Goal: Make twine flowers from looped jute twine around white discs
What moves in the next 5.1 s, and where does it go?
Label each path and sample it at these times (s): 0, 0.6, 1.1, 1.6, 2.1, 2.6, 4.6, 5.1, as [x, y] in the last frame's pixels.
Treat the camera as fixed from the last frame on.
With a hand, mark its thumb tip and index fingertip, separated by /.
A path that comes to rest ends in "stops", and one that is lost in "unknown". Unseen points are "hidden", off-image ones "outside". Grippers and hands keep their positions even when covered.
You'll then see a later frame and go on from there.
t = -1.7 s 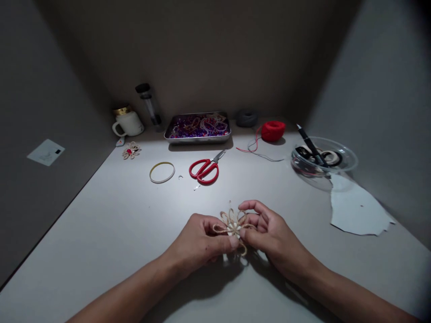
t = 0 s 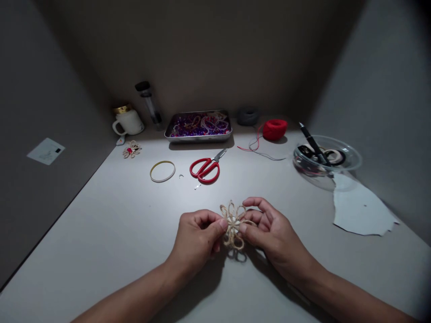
looped jute twine flower with white disc center: [233, 225] [231, 228] [226, 221] stops
left hand: [228, 220]/[225, 233] [224, 227]/[222, 230] [213, 219]/[215, 217] [207, 222]/[214, 222] [208, 226]/[220, 214] [206, 227]/[216, 214] [200, 237]/[210, 224] [196, 242]/[212, 226]
right hand: [237, 225]/[246, 206] [238, 227]/[239, 211] [247, 220]/[244, 207] [251, 215]/[249, 206] [251, 229]/[232, 218] [253, 232]/[234, 222] unknown

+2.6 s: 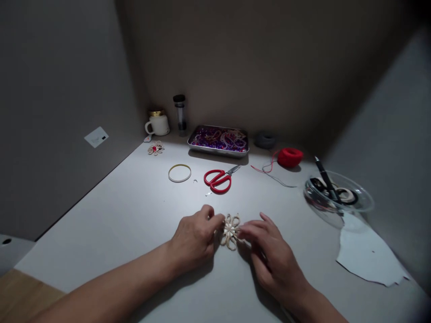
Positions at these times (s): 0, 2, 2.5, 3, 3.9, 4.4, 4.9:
looped jute twine flower with white disc center: [230, 231] [230, 231] [230, 231] [230, 231] [232, 216] [223, 220] [225, 226]
left hand: [213, 231]/[223, 221] [207, 238]/[217, 228] [202, 241]/[219, 230] [208, 238]/[223, 224] [223, 210]/[230, 215] [227, 209]/[222, 224] [229, 218]/[225, 229]

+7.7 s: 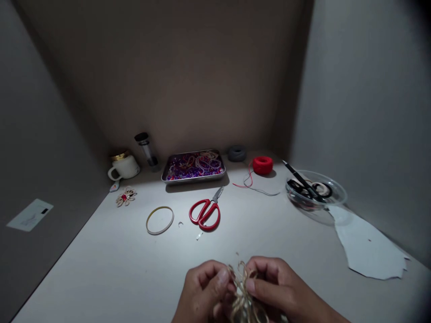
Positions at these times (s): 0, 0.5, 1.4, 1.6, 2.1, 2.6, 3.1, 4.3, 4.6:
looped jute twine flower with white disc center: [242, 289] [243, 281] [238, 276] [239, 279] [240, 273] [244, 273] [243, 271] [242, 282] [243, 282]
left hand: [228, 271]/[233, 287] [225, 262]/[235, 284] [235, 271]/[231, 291] [236, 275]/[232, 294] [241, 287]/[235, 301] [250, 290]/[248, 305] [248, 282]/[240, 297] [243, 291]/[234, 304] [243, 292]/[233, 292]
right hand: [240, 280]/[249, 287] [243, 271]/[250, 283] [244, 273]/[242, 280] [243, 278]/[245, 274] [248, 275]/[246, 260] [246, 273]/[249, 252] [246, 273]/[252, 252] [246, 284]/[249, 256] [247, 289]/[248, 258]

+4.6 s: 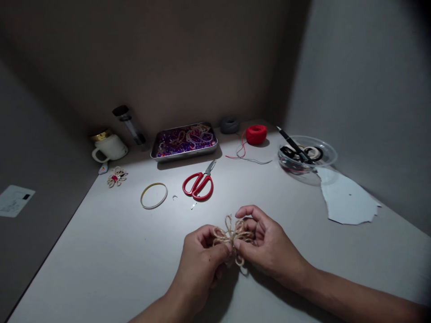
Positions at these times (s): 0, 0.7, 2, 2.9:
looped jute twine flower with white disc center: [232, 239] [233, 244] stops
left hand: [232, 247]/[223, 248] [236, 253]/[227, 257] [236, 261]/[228, 262] [235, 252]/[229, 257]
right hand: [236, 244]/[237, 219] [234, 250]/[232, 222] [242, 258]/[229, 225] [239, 253]/[232, 223]

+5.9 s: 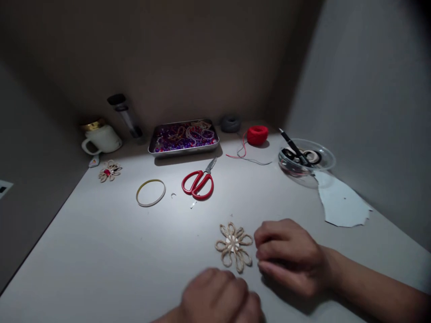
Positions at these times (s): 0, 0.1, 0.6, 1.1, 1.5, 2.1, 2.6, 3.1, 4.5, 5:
looped jute twine flower with white disc center: [232, 243] [232, 243] [235, 244] [248, 233] [249, 241] [248, 242] [248, 244] [249, 242] [236, 242] [236, 247]
right hand: [263, 255]/[258, 262] [260, 257]/[256, 264] [256, 230]/[244, 217] [254, 240]/[246, 211] [253, 251]/[241, 217] [249, 247]/[241, 217] [248, 250]/[243, 219] [247, 246]/[245, 218] [248, 246]/[245, 227] [251, 244]/[242, 232]

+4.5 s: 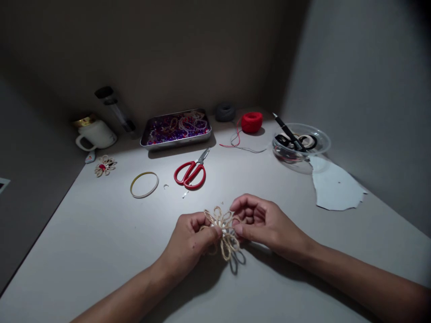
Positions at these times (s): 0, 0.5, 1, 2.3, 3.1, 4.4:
looped jute twine flower with white disc center: [222, 228] [221, 233] [227, 244] [231, 231] [233, 232] [233, 235]
left hand: [223, 230]/[215, 240] [224, 234]/[220, 242] [229, 249]/[227, 253] [230, 229]/[224, 238] [237, 234]/[230, 239] [226, 233]/[226, 239]
right hand: [233, 231]/[232, 214] [235, 230]/[228, 219] [228, 231]/[236, 236] [234, 237]/[234, 237] [237, 240]/[237, 234] [238, 245]/[236, 238]

